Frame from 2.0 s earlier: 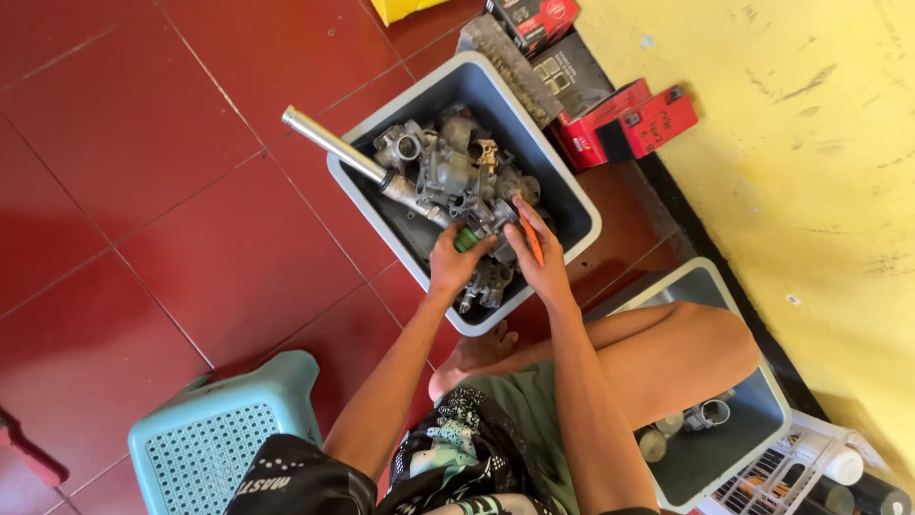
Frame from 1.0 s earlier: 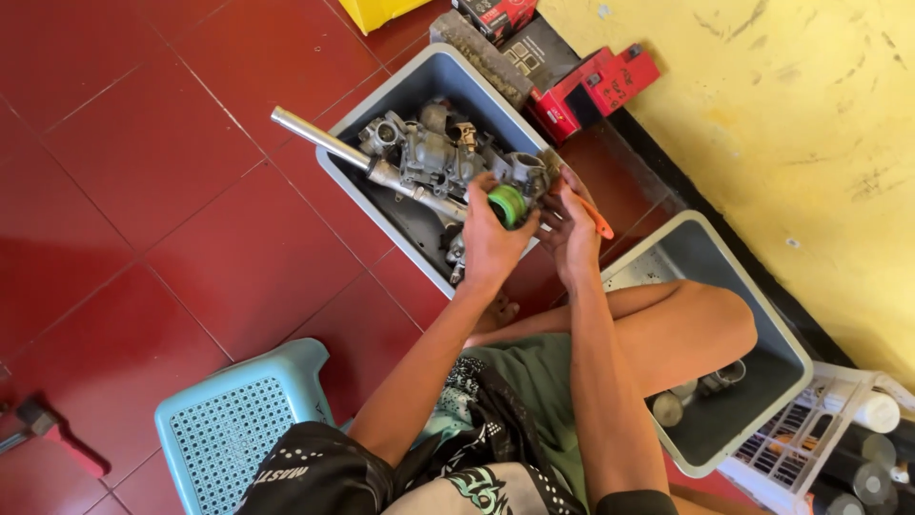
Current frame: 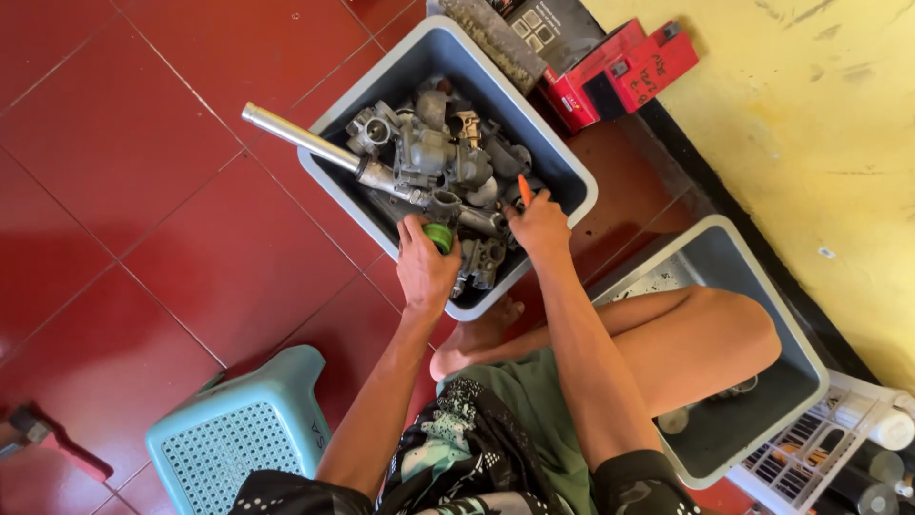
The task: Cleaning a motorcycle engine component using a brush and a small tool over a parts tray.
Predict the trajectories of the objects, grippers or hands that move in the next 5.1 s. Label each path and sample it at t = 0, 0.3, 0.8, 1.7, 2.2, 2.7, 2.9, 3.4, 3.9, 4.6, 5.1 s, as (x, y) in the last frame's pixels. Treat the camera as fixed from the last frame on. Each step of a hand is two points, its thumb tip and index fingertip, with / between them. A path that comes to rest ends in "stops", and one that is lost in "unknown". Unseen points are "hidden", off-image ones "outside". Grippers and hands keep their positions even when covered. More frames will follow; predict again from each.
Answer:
orange-handled paintbrush: (526, 196) (538, 195) (586, 211) (619, 364) (828, 438) outside outside outside (910, 455) (816, 387) (818, 391)
grey metal engine component with spring and round disc: (518, 202) (524, 202) (547, 207) outside outside (848, 309) (854, 327) (903, 350) (904, 364) (909, 378) (910, 377)
carburetor with green ring: (440, 223) (435, 232) (435, 239) (440, 251) stops
left hand: (458, 242)/(428, 226) (452, 246)/(423, 228) (457, 257)/(406, 223) outside outside (818, 287)/(831, 274) (830, 301)/(842, 288) (863, 338)/(888, 312) (874, 318)/(875, 308) (871, 320)/(866, 324) (870, 327)/(874, 329)
right hand: (506, 212)/(538, 204) (514, 214)/(541, 202) (553, 207)/(576, 187) (614, 368)/(611, 363) (863, 429)/(811, 392) outside/(882, 431) outside outside/(896, 422) (885, 402)/(889, 389) (825, 366)/(832, 351) (825, 365)/(827, 350)

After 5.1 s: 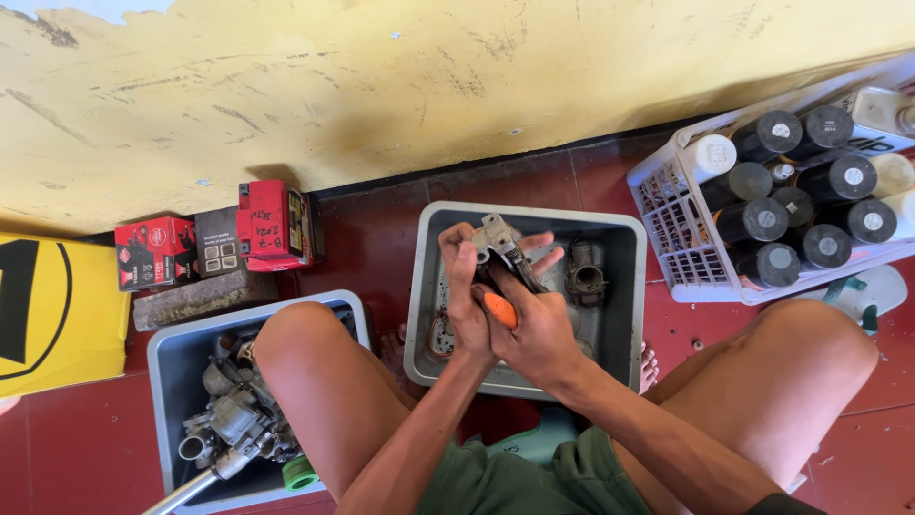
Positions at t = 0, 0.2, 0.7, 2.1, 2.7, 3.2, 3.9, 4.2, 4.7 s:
orange-handled paintbrush: (502, 310) (505, 301) (509, 319) (651, 246) (632, 269) (642, 263) (656, 248) (612, 246) (618, 235)
grey metal engine component with spring and round disc: (505, 255) (506, 245) (497, 254) (589, 288) (558, 304) (559, 302) (575, 279) (544, 269) (538, 269)
left hand: (464, 245)/(477, 234) (478, 231)/(503, 208) (455, 221)/(493, 231) (568, 280)/(560, 241) (538, 287)/(550, 249) (548, 279)/(550, 243) (532, 248)/(574, 247) (505, 224)/(538, 228) (498, 228)/(527, 222)
right hand: (481, 294)/(475, 280) (488, 291)/(482, 275) (475, 284)/(470, 269) (617, 231)/(585, 226) (562, 256)/(546, 245) (569, 245)/(548, 233) (608, 215)/(578, 213) (567, 215)/(557, 196) (564, 221)/(546, 207)

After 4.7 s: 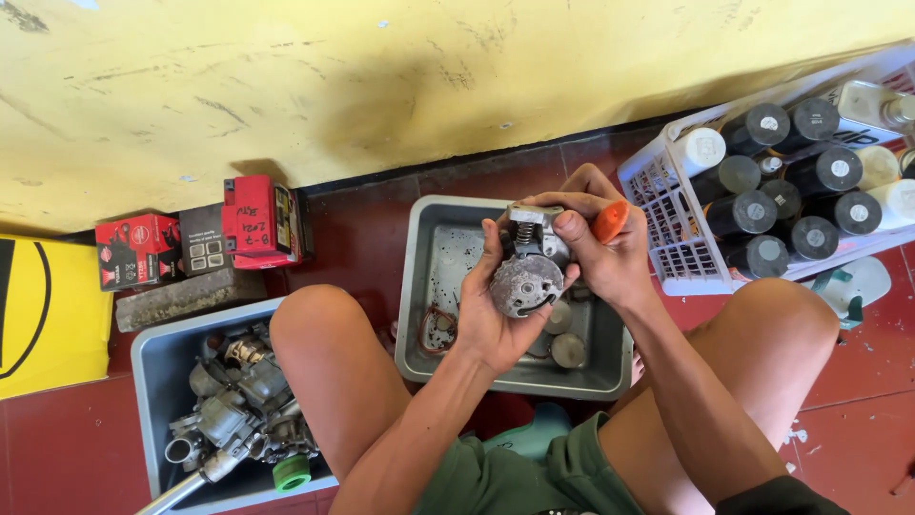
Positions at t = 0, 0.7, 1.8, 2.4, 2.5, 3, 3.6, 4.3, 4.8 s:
orange-handled paintbrush: (608, 226) (602, 223) (623, 216) (603, 226) (608, 236) (566, 261) (568, 266) (578, 300) (571, 305)
grey metal engine component with spring and round disc: (528, 262) (524, 257) (555, 264) (535, 263) (505, 228) (514, 230) (521, 234) (530, 270) (521, 255)
left hand: (487, 221)/(516, 215) (489, 219)/(513, 211) (550, 249)/(554, 215) (532, 253)/(535, 218) (489, 228)/(498, 184) (497, 231)/(501, 190) (502, 236)/(496, 203) (496, 265)/(500, 232) (513, 240)/(519, 187)
right hand: (553, 212)/(535, 198) (548, 206)/(532, 190) (573, 199)/(550, 204) (554, 206)/(533, 203) (530, 241)/(537, 207) (510, 253)/(548, 220) (513, 254)/(550, 228) (510, 311)/(547, 256) (487, 295)/(548, 236)

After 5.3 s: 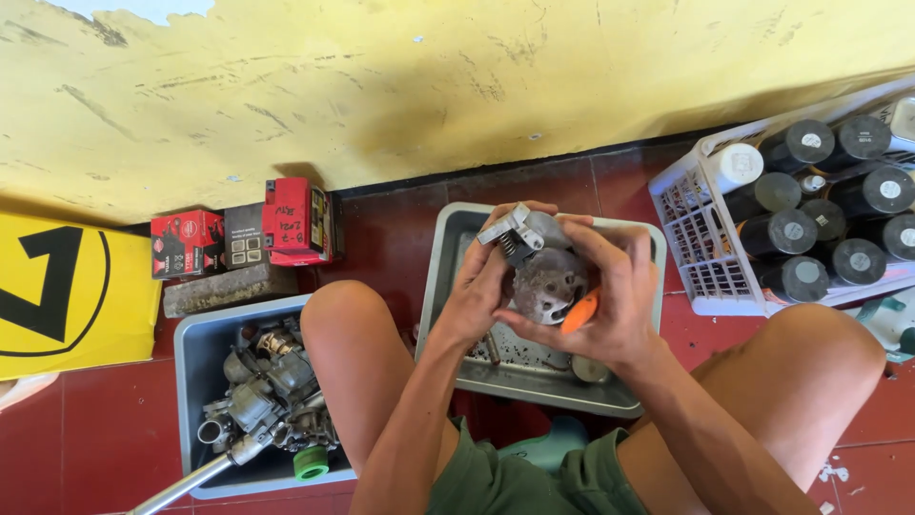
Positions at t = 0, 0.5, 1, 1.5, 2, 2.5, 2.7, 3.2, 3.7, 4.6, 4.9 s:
orange-handled paintbrush: (585, 308) (586, 335) (588, 321) (611, 319) (570, 298) (543, 294) stops
grey metal engine component with spring and round disc: (538, 266) (531, 298) (531, 293) (562, 272) (522, 261) (498, 237) stops
left hand: (517, 242)/(549, 217) (499, 260)/(523, 255) (519, 250)/(550, 256) (505, 245)/(544, 230) (476, 216)/(529, 191) (463, 204)/(517, 170) (459, 199)/(499, 169) (466, 205)/(495, 187) (461, 202)/(487, 188) (460, 199)/(500, 198) (469, 213)/(498, 196)
right hand: (499, 310)/(568, 221) (492, 372)/(541, 247) (498, 373)/(543, 246) (507, 340)/(596, 227) (487, 331)/(561, 205) (474, 290)/(546, 182) (477, 292)/(534, 189) (478, 294)/(536, 193) (482, 293)/(533, 191) (490, 283)/(536, 193) (489, 288)/(527, 199)

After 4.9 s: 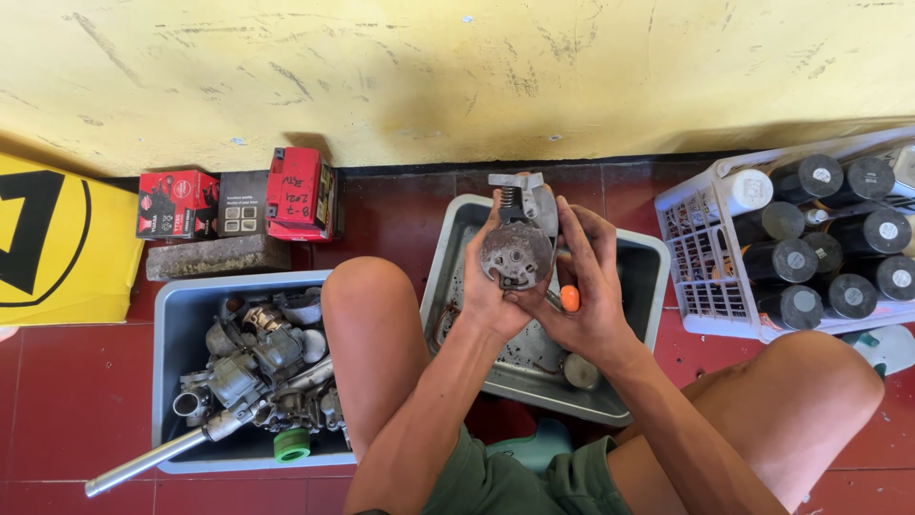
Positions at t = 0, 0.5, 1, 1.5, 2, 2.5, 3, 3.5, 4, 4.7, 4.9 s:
orange-handled paintbrush: (569, 298) (599, 288) (617, 275) (589, 294) (597, 302) (596, 308) (643, 273) (603, 268) (590, 291) (567, 318) (580, 312)
grey metal engine component with spring and round disc: (519, 235) (566, 244) (556, 234) (552, 246) (561, 254) (561, 258) (585, 230) (539, 232) (537, 244) stops
left hand: (494, 208)/(524, 194) (562, 228)/(559, 176) (526, 211)/(538, 179) (497, 212)/(535, 200) (510, 222)/(559, 210) (513, 210)/(565, 218) (549, 219)/(569, 183) (574, 239)/(531, 187) (493, 214)/(536, 172) (521, 231)/(530, 194) (568, 248)/(548, 198)
right hand: (510, 286)/(564, 200) (528, 311)/(606, 194) (535, 303)/(605, 193) (526, 268)/(580, 242) (561, 273)/(582, 254) (569, 279)/(584, 260) (614, 245)/(604, 219) (560, 246)/(559, 281) (561, 266)/(570, 287) (531, 286)/(525, 283) (527, 288)/(518, 278)

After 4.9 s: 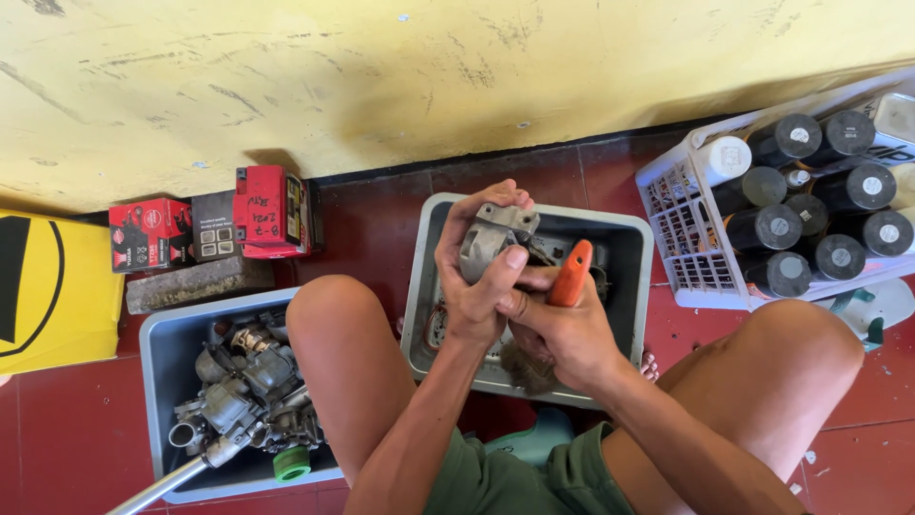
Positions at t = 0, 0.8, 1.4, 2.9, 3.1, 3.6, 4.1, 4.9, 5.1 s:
orange-handled paintbrush: (555, 310) (564, 316) (712, 283) (537, 314) (543, 313) (532, 304) (570, 286) (622, 279) (650, 273)
grey metal engine component with spring and round disc: (500, 246) (505, 245) (465, 241) (491, 240) (499, 239) (472, 237) (509, 227) (450, 224) (426, 256)
left hand: (525, 253)/(503, 200) (510, 243)/(500, 198) (416, 211)/(448, 178) (503, 240)/(500, 192) (504, 245)/(506, 192) (432, 217)/(439, 161) (477, 214)/(495, 183) (394, 205)/(421, 178) (345, 209)/(424, 187)
right hand: (497, 292)/(488, 281) (512, 288)/(504, 274) (875, 264)/(707, 261) (501, 280)/(477, 287) (499, 282)/(480, 275) (479, 271)/(464, 267) (527, 241)/(504, 251) (630, 227)/(575, 196) (676, 205)/(604, 209)

